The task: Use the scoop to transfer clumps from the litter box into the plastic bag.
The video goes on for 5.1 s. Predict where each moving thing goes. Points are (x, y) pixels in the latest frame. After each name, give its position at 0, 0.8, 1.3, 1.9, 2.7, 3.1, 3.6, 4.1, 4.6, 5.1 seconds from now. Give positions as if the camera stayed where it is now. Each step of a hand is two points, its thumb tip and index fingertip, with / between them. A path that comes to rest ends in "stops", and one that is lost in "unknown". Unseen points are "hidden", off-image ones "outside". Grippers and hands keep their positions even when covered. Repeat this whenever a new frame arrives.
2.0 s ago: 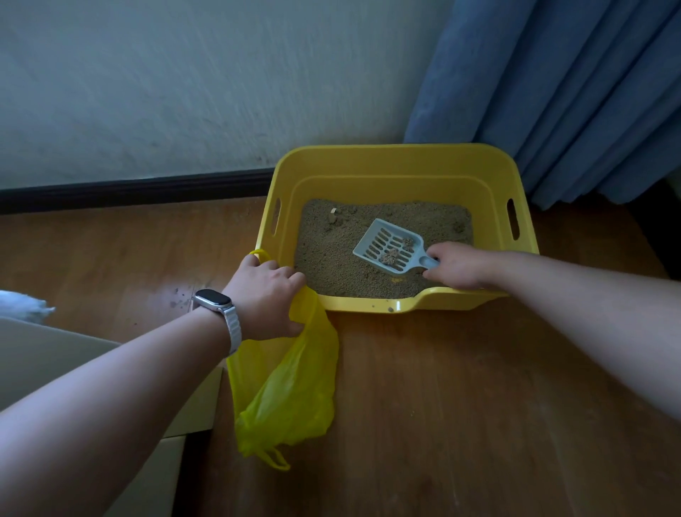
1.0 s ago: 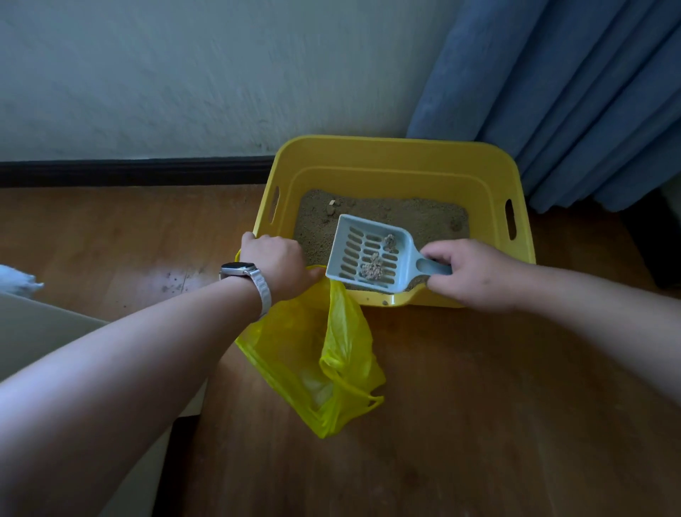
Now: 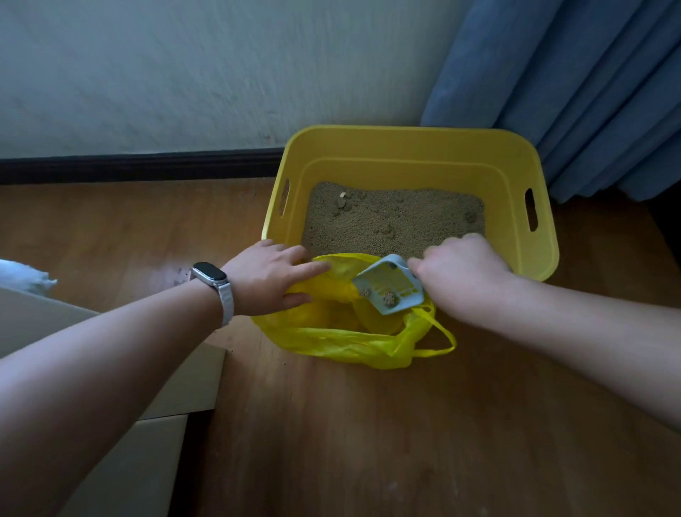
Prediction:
light blue slotted litter scoop: (390, 285) (377, 278) (367, 268) (452, 236) (458, 275) (453, 253) (458, 235) (456, 223) (421, 197) (421, 194)
left hand: (311, 296)/(324, 261) (302, 284)/(304, 267) (306, 284)/(301, 268) (311, 282)/(303, 270) (314, 279)/(298, 272) (314, 280)/(299, 273) stops
right hand: (428, 269)/(415, 263) (434, 275)/(418, 268) (416, 264)/(397, 242) (471, 236)/(493, 241) (486, 263)/(485, 274) (478, 264)/(476, 274) (473, 248)/(474, 247) (461, 233)/(468, 245) (443, 225)/(455, 233) (454, 212)/(460, 221)

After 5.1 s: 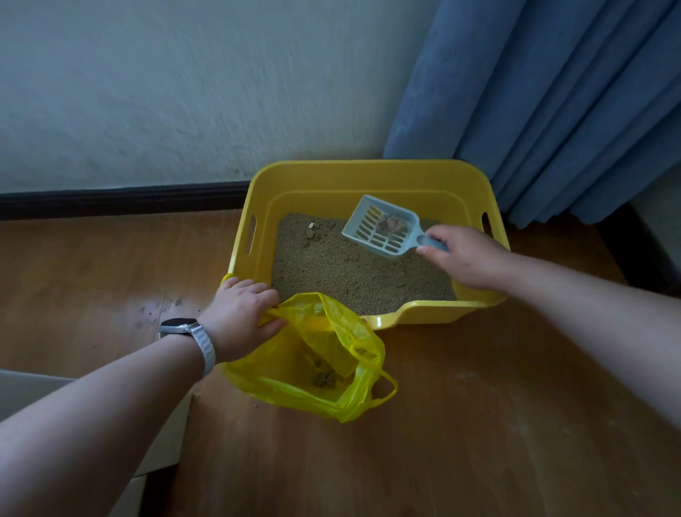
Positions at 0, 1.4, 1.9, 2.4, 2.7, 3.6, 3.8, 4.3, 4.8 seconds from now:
light blue slotted litter scoop: (387, 228) (327, 331) (319, 319) (403, 261) (403, 270) (362, 249) (353, 243) (328, 232) (310, 246)
right hand: (419, 245)/(426, 253) (374, 328)/(375, 319) (373, 313)/(368, 304) (427, 266)/(437, 270) (425, 273)/(435, 279) (376, 254)/(387, 262) (365, 249)/(376, 256) (338, 233)/(347, 238) (330, 252)/(337, 256)

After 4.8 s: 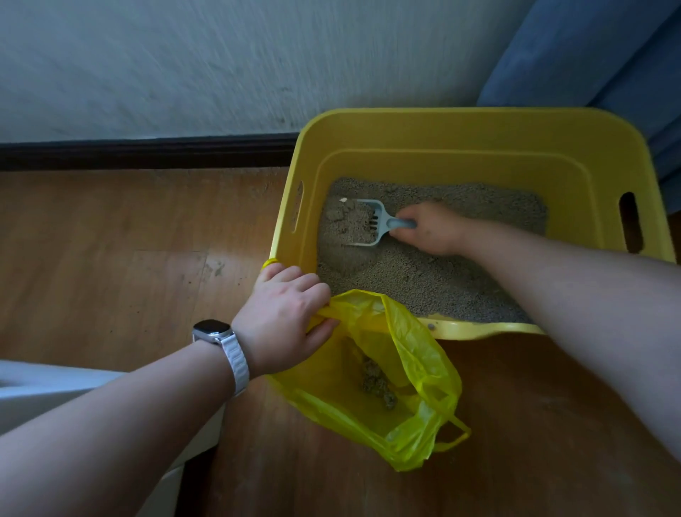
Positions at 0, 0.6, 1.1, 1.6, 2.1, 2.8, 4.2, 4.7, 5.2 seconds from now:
light blue slotted litter scoop: (367, 222) (416, 214) (490, 223) (460, 234) (457, 234) (400, 310) (391, 304) (374, 338) (391, 268)
left hand: (336, 321)/(315, 311) (338, 322)/(317, 310) (339, 322)/(317, 311) (338, 322)/(318, 310) (339, 322)/(318, 310) (341, 317)/(331, 300) (345, 318)/(338, 292) (339, 317)/(324, 304) (341, 318)/(335, 296)
right hand: (391, 231)/(399, 236) (458, 234)/(456, 239) (541, 245)/(531, 231) (508, 258)/(500, 251) (503, 258)/(497, 246) (469, 322)/(458, 301) (455, 321)/(444, 315) (456, 306)/(451, 295) (457, 299)/(454, 296)

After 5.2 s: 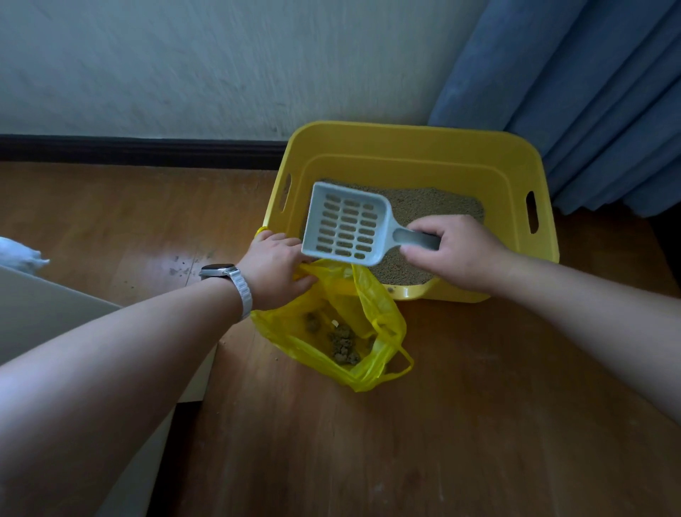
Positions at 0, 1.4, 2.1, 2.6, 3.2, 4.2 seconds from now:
light blue slotted litter scoop: (356, 227) (427, 233) (377, 215) (352, 221) (347, 227) (375, 208)
left hand: (319, 276)/(314, 261) (316, 276)/(300, 271) stops
right hand: (403, 248)/(401, 249) (452, 232)/(456, 235) (391, 210)/(396, 215) (363, 224)/(367, 228) (362, 232)/(360, 230) (408, 219)/(403, 218)

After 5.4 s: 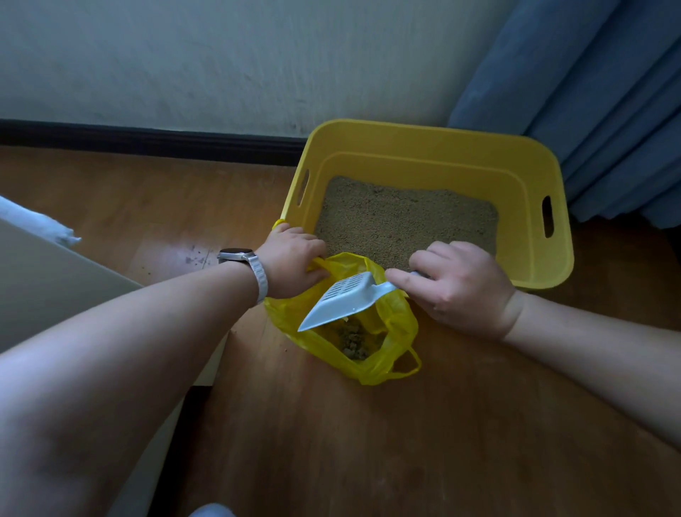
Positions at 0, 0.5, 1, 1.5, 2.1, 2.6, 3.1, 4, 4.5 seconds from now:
light blue slotted litter scoop: (347, 298) (360, 257) (424, 221) (443, 203) (406, 201) (383, 195) (368, 196) (386, 195) (415, 198)
yellow plastic bag: (344, 321) (346, 325) (341, 313) (345, 308) (345, 307) (345, 306) (345, 307) (342, 314) (343, 314)
right hand: (406, 271)/(393, 269) (406, 271)/(399, 253) (456, 228)/(461, 231) (470, 207)/(470, 209) (423, 202)/(423, 207) (396, 194)/(397, 197) (379, 200)/(380, 201) (412, 207)/(410, 202) (448, 207)/(445, 198)

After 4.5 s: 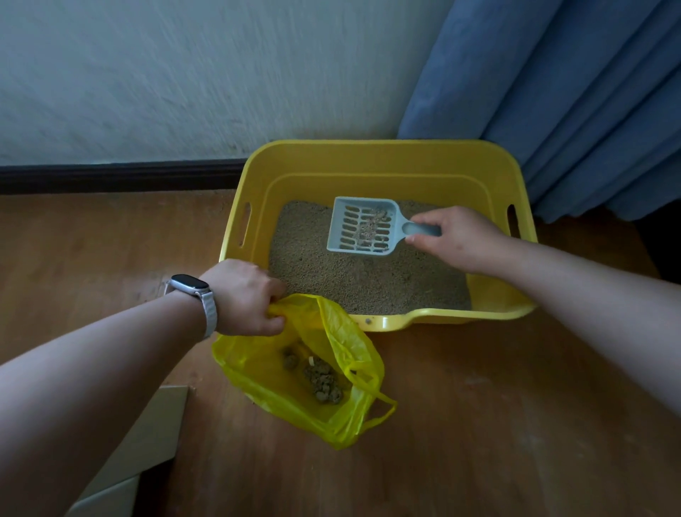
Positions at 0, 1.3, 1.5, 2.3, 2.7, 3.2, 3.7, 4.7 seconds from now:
light blue slotted litter scoop: (371, 226) (307, 325) (298, 338) (311, 347) (339, 320) (377, 275) (385, 280) (357, 301)
left hand: (288, 319)/(268, 300) (278, 312)/(266, 302) (287, 315)/(260, 302) (284, 307)/(264, 299) (294, 316)/(264, 299) (288, 319)/(262, 303) (282, 319)/(280, 302) (272, 319)/(279, 296)
right hand: (407, 235)/(404, 221) (368, 318)/(364, 303) (359, 315)/(351, 306) (370, 347)/(361, 323) (389, 325)/(395, 325) (423, 288)/(424, 295) (420, 288)/(434, 294) (371, 305)/(383, 291)

